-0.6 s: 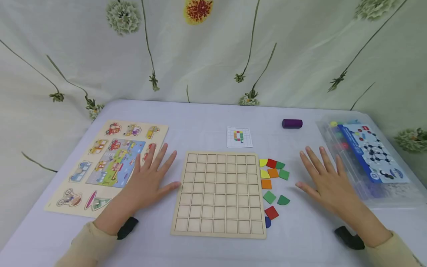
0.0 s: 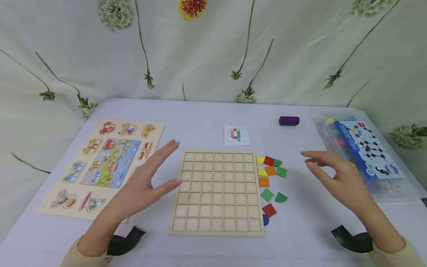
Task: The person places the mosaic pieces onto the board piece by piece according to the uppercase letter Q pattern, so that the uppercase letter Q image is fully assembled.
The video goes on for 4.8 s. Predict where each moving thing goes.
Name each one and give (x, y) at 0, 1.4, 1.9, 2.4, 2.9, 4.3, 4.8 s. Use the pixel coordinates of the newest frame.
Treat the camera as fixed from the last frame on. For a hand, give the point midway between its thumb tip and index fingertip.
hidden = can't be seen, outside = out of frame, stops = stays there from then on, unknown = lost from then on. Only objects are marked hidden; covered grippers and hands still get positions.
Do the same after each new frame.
green quarter-circle tile: (281, 198) (281, 198) (278, 199) (276, 199) (277, 202) (228, 193) (229, 198)
left hand: (172, 162) (185, 208) unknown
right hand: (295, 158) (271, 196) (268, 200) (268, 200) (268, 202) (223, 191) (221, 194)

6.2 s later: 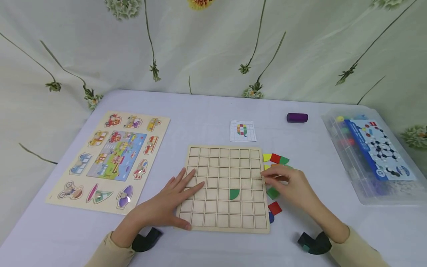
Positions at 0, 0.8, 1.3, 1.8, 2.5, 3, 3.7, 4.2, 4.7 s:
green square tile: (273, 193) (273, 193) (273, 192) (257, 178) (235, 182) stops
right hand: (254, 179) (265, 192) (268, 193) (252, 178) (229, 180) (229, 180) (280, 160) (282, 167) (281, 170)

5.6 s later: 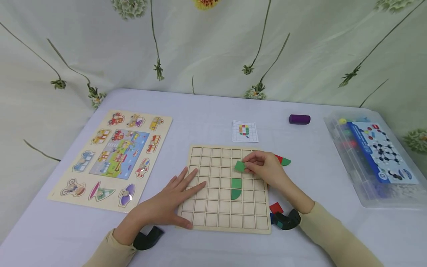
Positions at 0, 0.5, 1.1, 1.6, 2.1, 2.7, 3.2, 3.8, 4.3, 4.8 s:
yellow quarter-circle tile: (269, 158) (269, 158) (269, 158) (269, 158) (269, 158) (270, 158) (271, 156) (247, 151) (237, 160) (236, 164)
right hand: (236, 163) (232, 169) (230, 168) (259, 152) (264, 152) (259, 159) (263, 155) (239, 148) (229, 156) (226, 158)

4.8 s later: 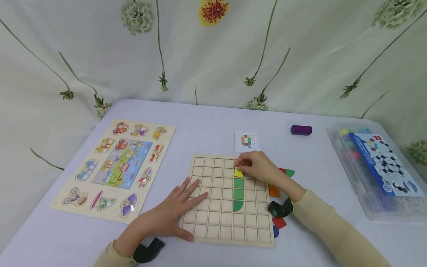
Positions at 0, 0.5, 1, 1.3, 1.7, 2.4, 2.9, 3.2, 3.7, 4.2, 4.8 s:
red square tile: (282, 171) (282, 171) (282, 171) (282, 171) (282, 171) (282, 171) (282, 171) (281, 173) (245, 158) (229, 167) (229, 171)
right hand: (228, 167) (227, 168) (228, 169) (247, 162) (267, 175) (275, 175) (274, 171) (274, 170) (241, 155) (224, 164) (223, 166)

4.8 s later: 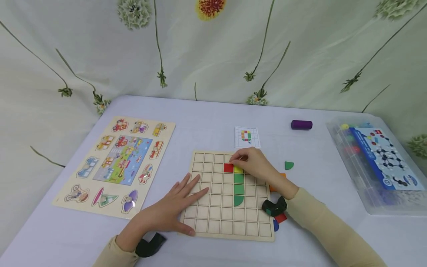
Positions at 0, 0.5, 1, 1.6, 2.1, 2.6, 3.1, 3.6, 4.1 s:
green quarter-circle tile: (289, 165) (289, 165) (289, 165) (288, 164) (289, 166) (274, 162) (228, 183) (217, 195) (217, 199)
right hand: (223, 162) (262, 155) (280, 165) (278, 165) (280, 166) (264, 161) (219, 180) (208, 191) (205, 195)

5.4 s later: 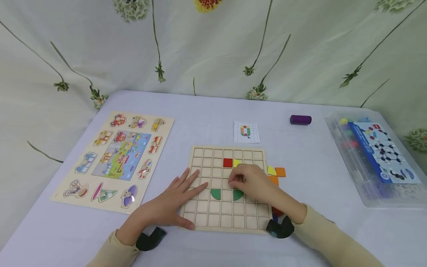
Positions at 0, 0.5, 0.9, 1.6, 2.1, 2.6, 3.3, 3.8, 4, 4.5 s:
orange square tile: (280, 172) (280, 172) (280, 172) (282, 172) (270, 164) (227, 162) (217, 172) stops
right hand: (221, 184) (272, 170) (273, 171) (274, 173) (264, 161) (223, 159) (211, 168) (219, 161) (241, 157) (270, 178)

